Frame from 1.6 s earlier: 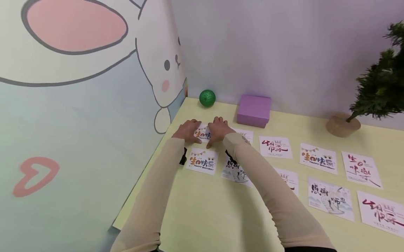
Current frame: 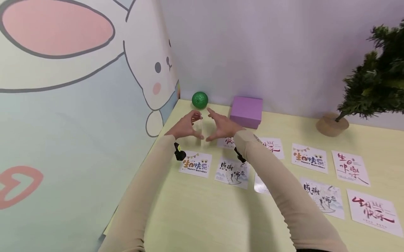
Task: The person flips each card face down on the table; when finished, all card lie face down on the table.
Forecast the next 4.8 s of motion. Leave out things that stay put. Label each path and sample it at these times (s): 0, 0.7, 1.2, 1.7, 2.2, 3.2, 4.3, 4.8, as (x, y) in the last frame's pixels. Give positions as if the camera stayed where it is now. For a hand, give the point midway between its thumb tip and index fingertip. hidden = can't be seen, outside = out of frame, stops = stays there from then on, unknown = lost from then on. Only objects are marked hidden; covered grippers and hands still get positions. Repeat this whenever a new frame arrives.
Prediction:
white card with colorful birthday lettering: (199, 127) (197, 136) stops
white card with red calligraphy: (230, 141) (230, 141) (230, 141) (230, 141) (236, 140) (242, 129) (234, 143) (232, 142)
left hand: (203, 126) (196, 137) (203, 138) (230, 141) (230, 142) (240, 130) (228, 147) (263, 150)
right hand: (206, 124) (199, 140) (212, 138) (241, 142) (239, 144) (242, 138) (237, 149) (277, 149)

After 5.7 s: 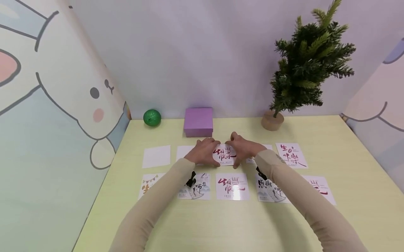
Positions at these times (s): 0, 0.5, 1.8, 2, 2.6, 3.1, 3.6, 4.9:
white card with colorful birthday lettering: (259, 155) (259, 155) (259, 155) (259, 155) (259, 155) (263, 153) (273, 149) (262, 157)
left hand: (221, 155) (234, 151) (221, 160) (231, 157) (256, 154) (260, 155) (276, 150) (259, 160)
right hand: (229, 157) (229, 144) (231, 160) (240, 156) (267, 153) (268, 152) (276, 146) (264, 161)

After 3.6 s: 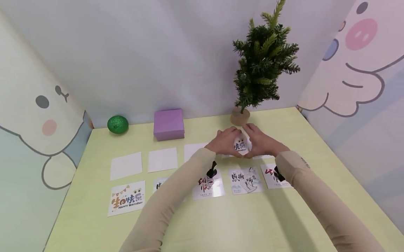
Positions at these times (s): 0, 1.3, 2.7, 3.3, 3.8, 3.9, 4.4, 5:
white card with colorful birthday lettering: (241, 143) (232, 152) (230, 149) stops
white card with vertical red calligraphy: (259, 146) (259, 146) (263, 147) (269, 145) (262, 136) (261, 135) (263, 145) (263, 148)
left hand: (244, 145) (230, 155) (262, 148) (273, 143) (264, 139) (263, 139) (257, 147) (217, 150)
right hand: (243, 140) (235, 156) (263, 145) (264, 139) (263, 140) (261, 143) (263, 153) (234, 148)

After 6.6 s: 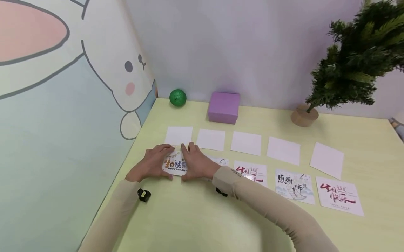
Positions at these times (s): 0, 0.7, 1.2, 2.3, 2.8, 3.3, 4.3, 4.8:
left hand: (173, 164) (180, 156) (167, 162) (205, 170) (207, 169) (218, 168) (203, 164) (201, 170)
right hand: (180, 163) (186, 156) (181, 165) (219, 171) (217, 175) (216, 163) (212, 170) (215, 172)

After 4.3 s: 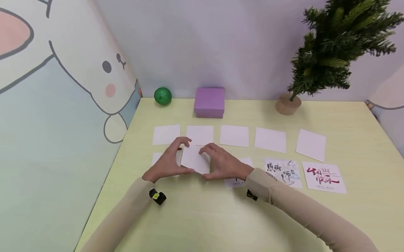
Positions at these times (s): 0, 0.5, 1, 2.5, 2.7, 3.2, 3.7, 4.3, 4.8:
white card with red calligraphy: (239, 173) (239, 173) (241, 173) (252, 167) (249, 165) (244, 165) (242, 167) (242, 163) (242, 163)
left hand: (191, 161) (191, 167) (222, 170) (252, 169) (247, 164) (240, 167) (237, 172) (282, 174) (282, 176)
right hand: (201, 166) (205, 168) (235, 169) (258, 164) (253, 163) (245, 170) (244, 173) (293, 173) (291, 173)

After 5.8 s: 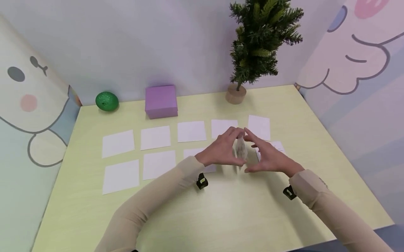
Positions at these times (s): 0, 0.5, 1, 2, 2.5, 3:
white card with red calligraphy: (273, 153) (273, 153) (273, 153) (276, 158) (279, 161) (287, 161)
left hand: (247, 150) (232, 162) (243, 160) (271, 159) (273, 161) (289, 162)
right hand: (246, 150) (239, 162) (249, 160) (279, 155) (280, 160) (286, 156)

